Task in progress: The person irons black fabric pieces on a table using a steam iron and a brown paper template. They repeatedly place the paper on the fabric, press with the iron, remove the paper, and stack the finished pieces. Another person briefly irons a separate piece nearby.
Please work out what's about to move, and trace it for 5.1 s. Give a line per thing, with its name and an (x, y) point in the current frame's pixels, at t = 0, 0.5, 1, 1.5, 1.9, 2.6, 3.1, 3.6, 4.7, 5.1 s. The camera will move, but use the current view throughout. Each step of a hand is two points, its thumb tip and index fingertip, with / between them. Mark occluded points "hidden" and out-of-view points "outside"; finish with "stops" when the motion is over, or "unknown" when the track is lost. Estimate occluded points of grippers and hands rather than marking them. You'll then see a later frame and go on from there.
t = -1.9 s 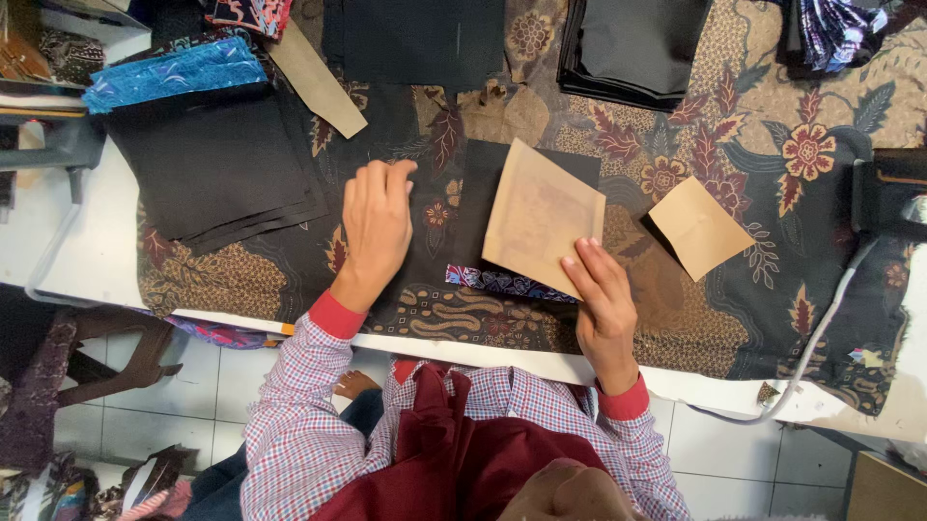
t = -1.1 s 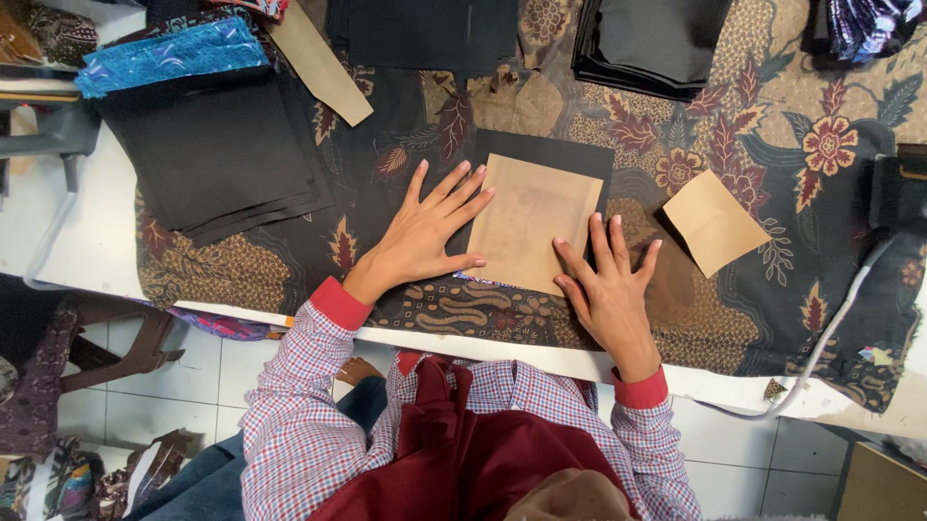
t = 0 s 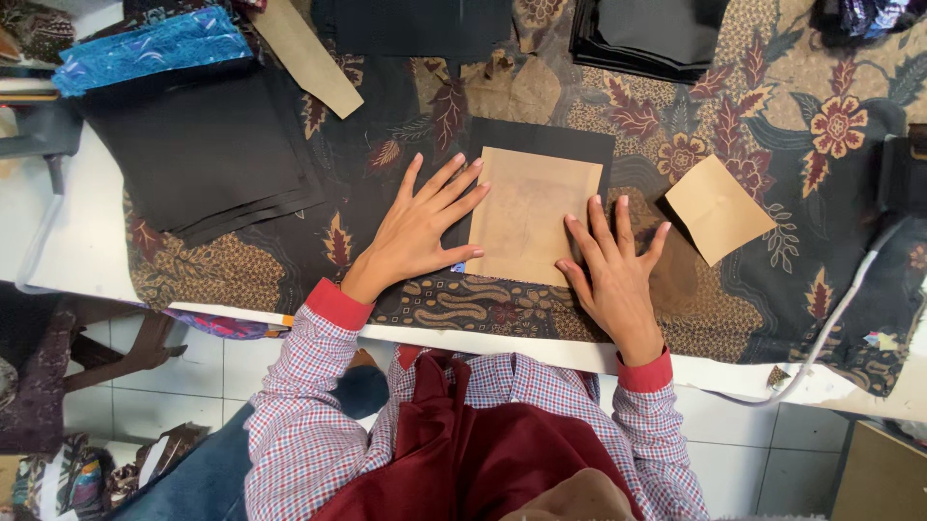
large brown paper template: (532, 216) (532, 214) (530, 217) (533, 217) (535, 217) (537, 216) (539, 206) (538, 207) (546, 217) (550, 212)
left hand: (481, 255)/(487, 184) (484, 256)/(489, 182) (481, 258)/(485, 184) (480, 259)/(485, 184) (486, 258)/(491, 184) (529, 268)/(564, 205) (533, 262)/(582, 196) (534, 260)/(590, 193) (540, 270)/(602, 197) (543, 270)/(607, 194)
right hand: (559, 261)/(569, 217) (566, 260)/(573, 218) (564, 263)/(569, 220) (565, 263)/(571, 220) (569, 261)/(575, 220) (572, 258)/(578, 218) (577, 252)/(584, 212) (576, 250)/(587, 211) (585, 243)/(600, 215) (588, 242)/(604, 217)

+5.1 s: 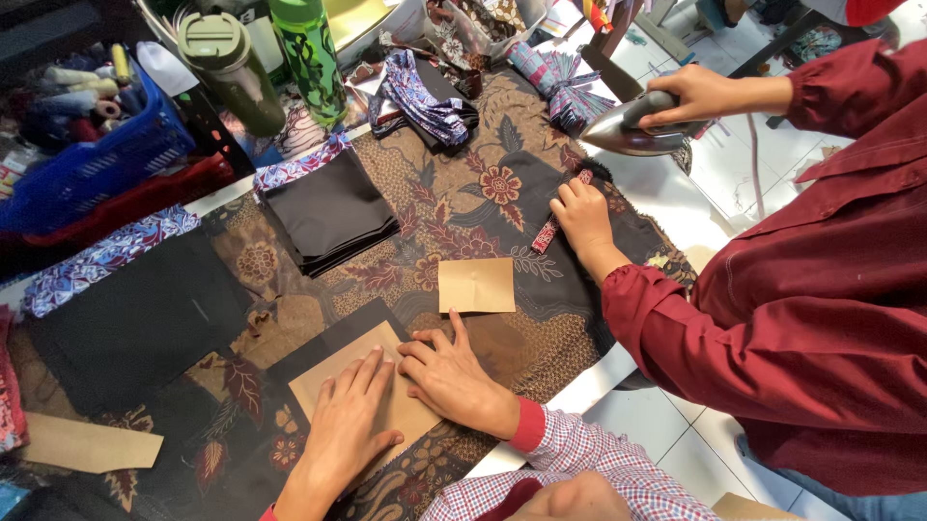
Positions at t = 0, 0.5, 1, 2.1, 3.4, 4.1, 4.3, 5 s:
right hand: (412, 393)/(404, 369) (410, 394)/(403, 370) (410, 394)/(403, 370) (404, 390)/(398, 369) (391, 402)/(366, 363) (389, 396)/(374, 354) stops

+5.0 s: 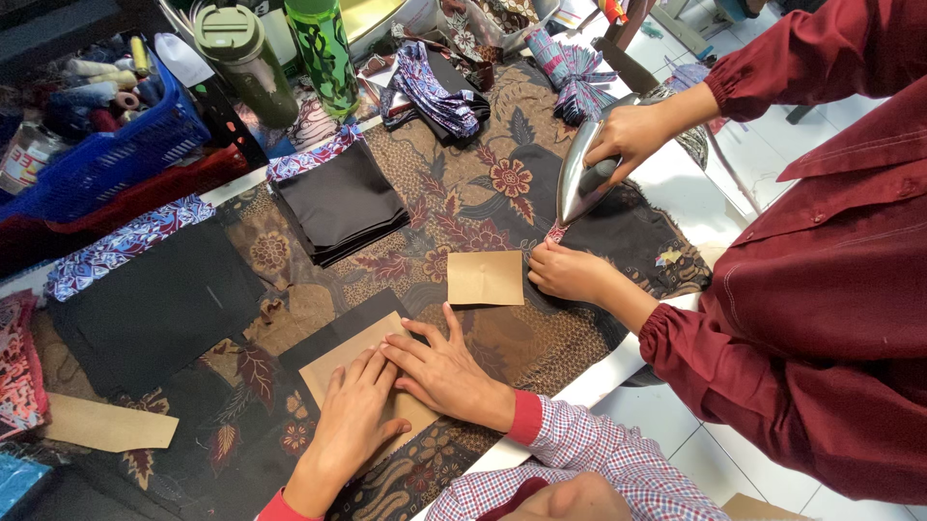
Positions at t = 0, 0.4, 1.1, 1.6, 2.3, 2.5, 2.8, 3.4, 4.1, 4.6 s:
right hand: (399, 387)/(384, 346) (397, 388)/(384, 346) (398, 387)/(385, 347) (400, 390)/(385, 349) (399, 392)/(385, 352) (399, 393)/(385, 353) (399, 395)/(384, 353) (402, 396)/(386, 355) (415, 378)/(387, 352) (431, 349)/(421, 335)

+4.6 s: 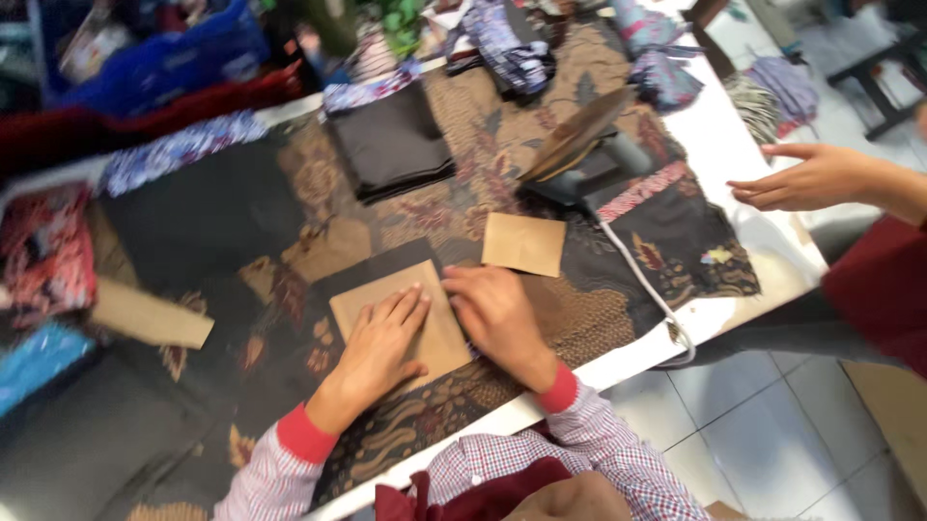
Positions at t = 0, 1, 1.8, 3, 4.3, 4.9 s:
steam iron: (582, 156) (571, 144) (578, 169) (578, 169) (580, 141) (501, 334)
left hand: (421, 372)/(427, 292) (425, 375)/(428, 299) (430, 375)/(430, 300) (436, 373)/(458, 302) (437, 370)/(453, 310) (441, 371)/(453, 312)
right hand: (460, 299)/(453, 283) (600, 163)/(620, 146) (589, 244)/(609, 232) (460, 370)/(459, 352) (602, 161)/(618, 150) (512, 320)/(544, 312)

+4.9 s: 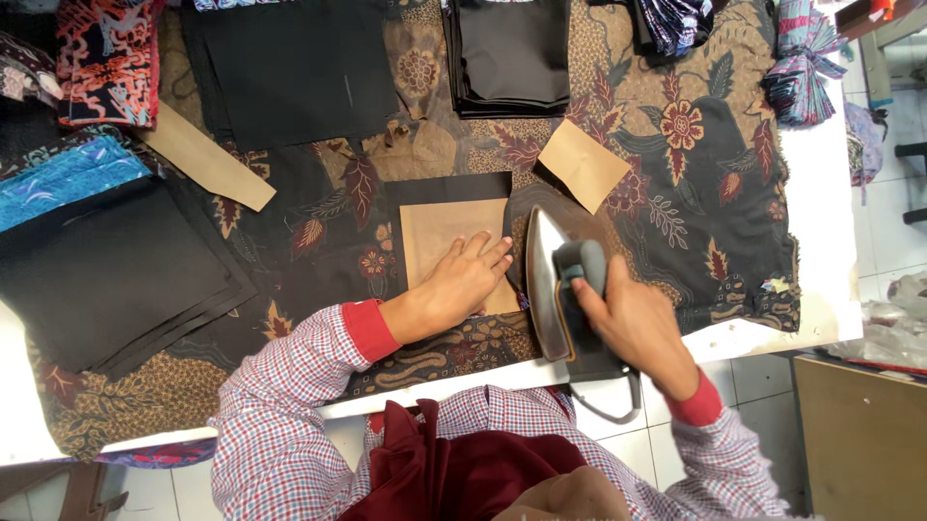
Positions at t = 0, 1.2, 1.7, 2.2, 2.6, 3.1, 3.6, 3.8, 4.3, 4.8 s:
steam iron: (569, 294) (528, 259) (525, 254) (549, 312) (761, 137) (725, 124) stops
small folded brown paper: (584, 165) (584, 165) (584, 165) (584, 165) (584, 165) (584, 165) (554, 289) (541, 277) (515, 200) (571, 156)
left hand: (476, 308)/(507, 255) (470, 287)/(477, 228) (472, 286)/(489, 215) (472, 288)/(508, 219) (474, 290)/(505, 224) (473, 288)/(505, 221) (474, 289)/(504, 222) (465, 285)/(500, 211) (451, 275)/(493, 183) (453, 283)/(456, 231)
right hand: (579, 284)/(611, 285) (535, 250)/(567, 248) (530, 239)/(562, 233) (557, 306)/(588, 297) (753, 164)/(783, 155) (573, 190)/(604, 142) (573, 301)/(537, 275) (553, 297)/(518, 268) (529, 225)/(492, 200) (573, 185)/(554, 150)

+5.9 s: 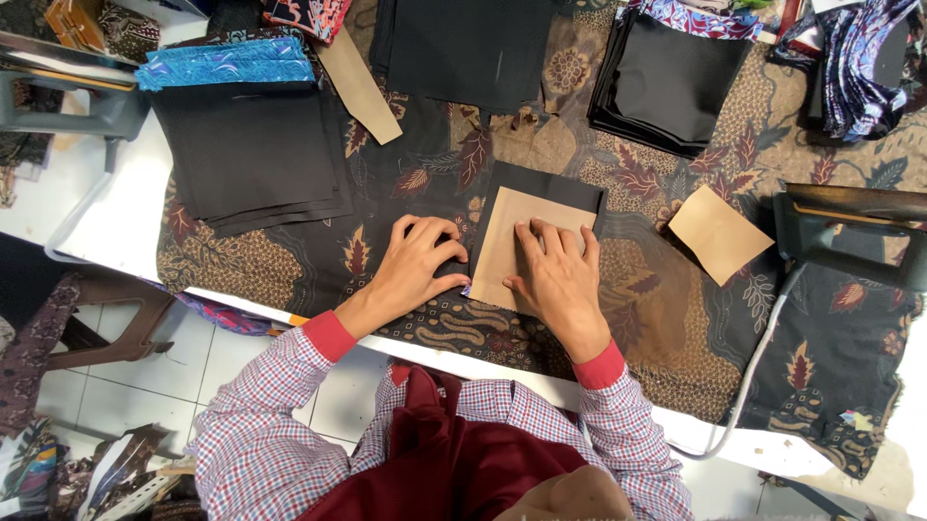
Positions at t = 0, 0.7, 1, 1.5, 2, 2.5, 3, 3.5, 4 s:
large brown paper template: (532, 253) (543, 256) (551, 259) (556, 255) (537, 245) (538, 248) (540, 251) (542, 243) (542, 243)
black fabric piece with patterned trim: (547, 185) (553, 187) (561, 192) (565, 186) (554, 181) (555, 180) (555, 182) (566, 187) (572, 190)
steam iron: (857, 232) (857, 232) (857, 232) (921, 209) (560, 353) (514, 349) (498, 320) (494, 292) (494, 268)
left hand: (465, 283)/(458, 259) (479, 287)/(502, 240) (483, 289)/(511, 242) (489, 286)/(521, 237) (477, 282)/(513, 228) (483, 266)/(512, 229) (490, 240)/(510, 232) (511, 178)/(516, 181) (536, 165)/(528, 160)
right hand: (509, 279)/(521, 222) (510, 279)/(528, 225) (594, 264)/(614, 233) (913, 230)/outside (571, 354)/(609, 342) (499, 352)/(534, 347) (489, 316)/(520, 323) (493, 283)/(522, 290) (498, 256)/(525, 265)

